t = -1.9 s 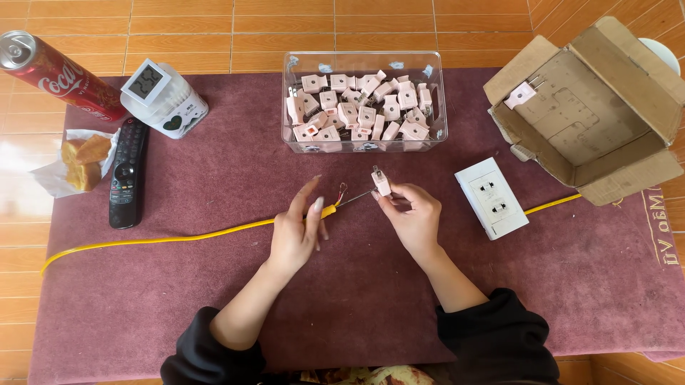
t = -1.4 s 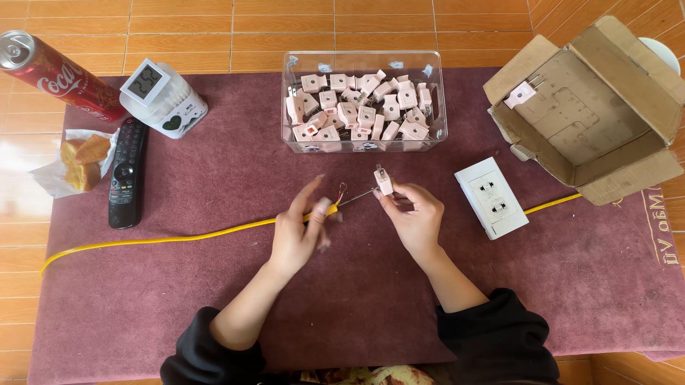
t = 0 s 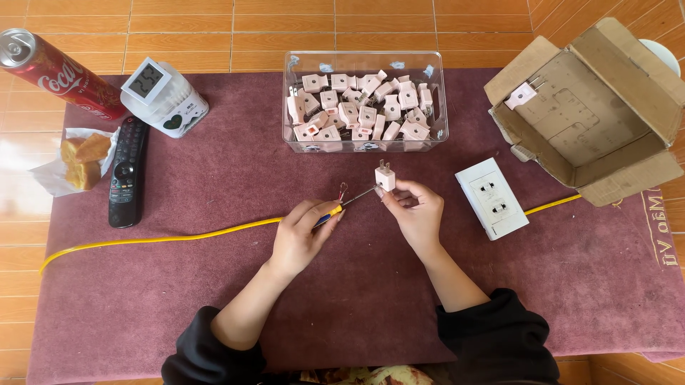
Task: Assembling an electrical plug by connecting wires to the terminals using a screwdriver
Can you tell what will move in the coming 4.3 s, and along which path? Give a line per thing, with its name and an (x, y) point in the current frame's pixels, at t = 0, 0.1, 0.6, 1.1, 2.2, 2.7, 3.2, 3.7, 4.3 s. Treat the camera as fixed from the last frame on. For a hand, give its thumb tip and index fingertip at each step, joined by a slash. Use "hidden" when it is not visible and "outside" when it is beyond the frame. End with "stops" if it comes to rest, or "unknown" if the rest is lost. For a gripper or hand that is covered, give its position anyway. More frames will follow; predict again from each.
yellow and blue screwdriver: (340, 209) (339, 208) (342, 205) (357, 226) (358, 225) (357, 225) (356, 224) (358, 225) (345, 210)
pink plug: (385, 178) (387, 178) (398, 170) (528, 126) (531, 108) stops
pink plug housing: (306, 132) (306, 132) (306, 132) (306, 132) (306, 132) (306, 120) (313, 107) (423, 154) (413, 168)
left hand: (338, 216)/(341, 204) (344, 217)/(338, 199) (341, 215)/(341, 203) (352, 236)/(358, 225) (352, 234)/(357, 225) (350, 234)/(355, 225) (351, 232)/(356, 224) (354, 233)/(358, 225) (338, 217)/(343, 213)
right hand: (380, 192)/(391, 182) (382, 191)/(393, 181) (391, 182)/(401, 163) (522, 131)/(538, 126) (343, 121)/(340, 99) (312, 122)/(308, 117) (315, 113)/(316, 105) (422, 175)/(418, 159) (409, 190)/(411, 180)

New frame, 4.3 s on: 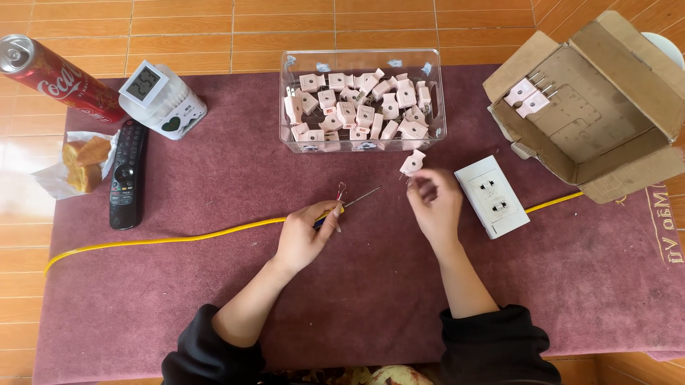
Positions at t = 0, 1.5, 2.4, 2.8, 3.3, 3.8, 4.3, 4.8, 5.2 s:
pink plug housing: (412, 164) (392, 186) (390, 189) (391, 191) (389, 191) (385, 195) stops
left hand: (337, 214)/(342, 210) (339, 217)/(346, 209) (332, 217)/(344, 209) (327, 200)/(340, 209) (336, 213)/(336, 190) (326, 201)/(333, 203) (338, 214)/(335, 192) (333, 207)/(337, 196) (327, 204)/(331, 196)
right hand: (408, 186)/(411, 177) (394, 189)/(403, 167) (400, 185)/(393, 173) (386, 201)/(394, 175) (387, 198)/(391, 178) (384, 200)/(388, 180) (385, 197)/(388, 180) (384, 197)/(388, 180) (379, 201)/(383, 182)

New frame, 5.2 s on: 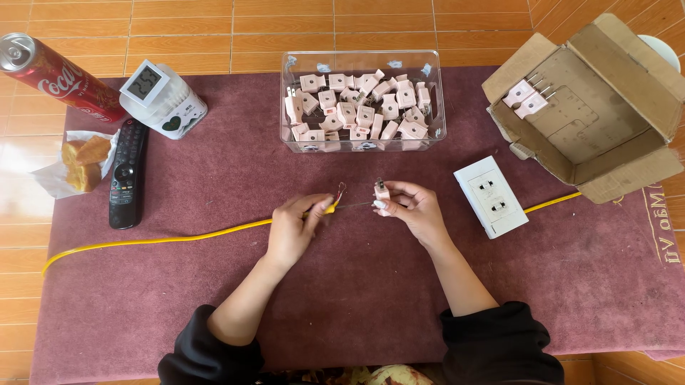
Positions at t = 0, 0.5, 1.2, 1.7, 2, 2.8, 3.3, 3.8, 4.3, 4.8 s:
pink plug housing: (382, 197) (383, 194) (383, 195) (390, 188) (388, 190) (381, 200) (376, 200) (373, 199) (403, 175) (400, 171)
pink plug cover half: hidden hidden hidden hidden (407, 191) (402, 205) (396, 206) (396, 203) (421, 179) (426, 171)
left hand: (327, 204)/(332, 196) (335, 211)/(333, 197) (324, 199)/(330, 211) (343, 212)/(343, 217) (338, 209)/(337, 211) stops
right hand: (379, 201)/(383, 183) (382, 199)/(385, 182) (380, 201)/(384, 184) (388, 192)/(396, 178) (383, 195)/(392, 173) (377, 208)/(375, 198) (379, 208)/(381, 200) (383, 204)/(381, 195) (404, 181)/(415, 165) (428, 168)/(432, 159)

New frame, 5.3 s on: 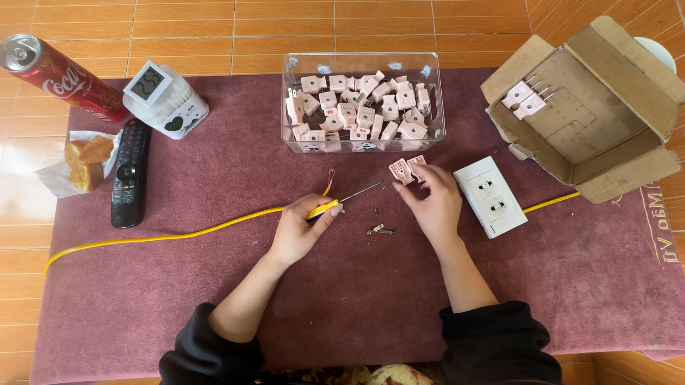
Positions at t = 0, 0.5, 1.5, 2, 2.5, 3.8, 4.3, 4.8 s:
pink plug housing: (401, 171) (396, 182) (423, 168) stops
metal plug prong: (376, 229) (376, 229) (376, 229) (375, 230) (380, 201) (387, 214) (377, 216) (397, 190)
right hand: (396, 183)/(413, 163) (393, 194)/(399, 183) (388, 195)/(396, 178) (376, 239)/(372, 235) (386, 209)/(378, 193) (389, 211)/(385, 191) (377, 219)/(372, 212) (402, 189)/(399, 179)

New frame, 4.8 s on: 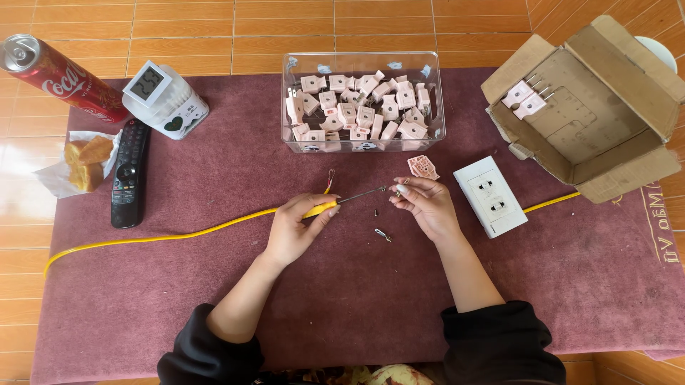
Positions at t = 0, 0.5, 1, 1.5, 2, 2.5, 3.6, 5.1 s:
metal plug prong: (397, 189) (397, 190) (393, 195) (390, 198) (387, 199) (383, 204) (386, 201) (386, 198)
right hand: (402, 188)/(399, 179) (402, 189)/(399, 183) (399, 193)/(397, 186) (397, 194)/(396, 190) (393, 198)/(394, 192) (389, 201)/(389, 195) (392, 200)/(393, 195) (375, 238)/(368, 228)

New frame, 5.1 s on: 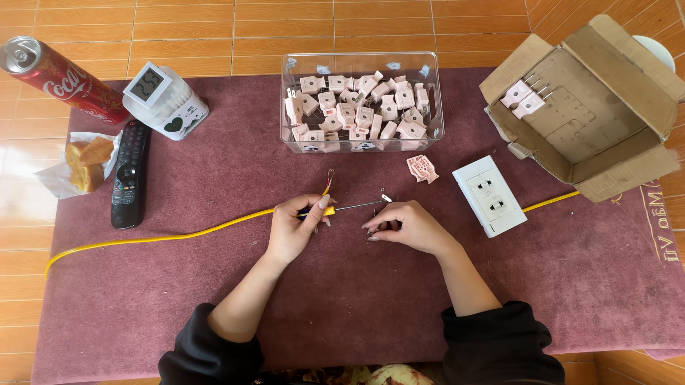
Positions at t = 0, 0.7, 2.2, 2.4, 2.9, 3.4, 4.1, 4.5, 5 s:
metal plug prong: (375, 231) (399, 186) (392, 209) (391, 207) (388, 205) (383, 206) (384, 204) (389, 193) (390, 192)
left hand: (327, 200)/(334, 205) (331, 212)/(333, 199) (338, 220)/(343, 212) (337, 219)/(341, 211) (343, 222)/(342, 199) (336, 212)/(341, 200) (339, 216)/(343, 199) (331, 205)/(326, 195) (317, 210)/(315, 196)
right hand: (375, 238)/(367, 228) (402, 188)/(396, 175) (394, 199)/(400, 203) (393, 199)/(397, 202) (392, 199)/(398, 199) (386, 203)/(391, 199) (387, 201)/(392, 197) (393, 192)/(396, 188) (395, 193)/(397, 186)

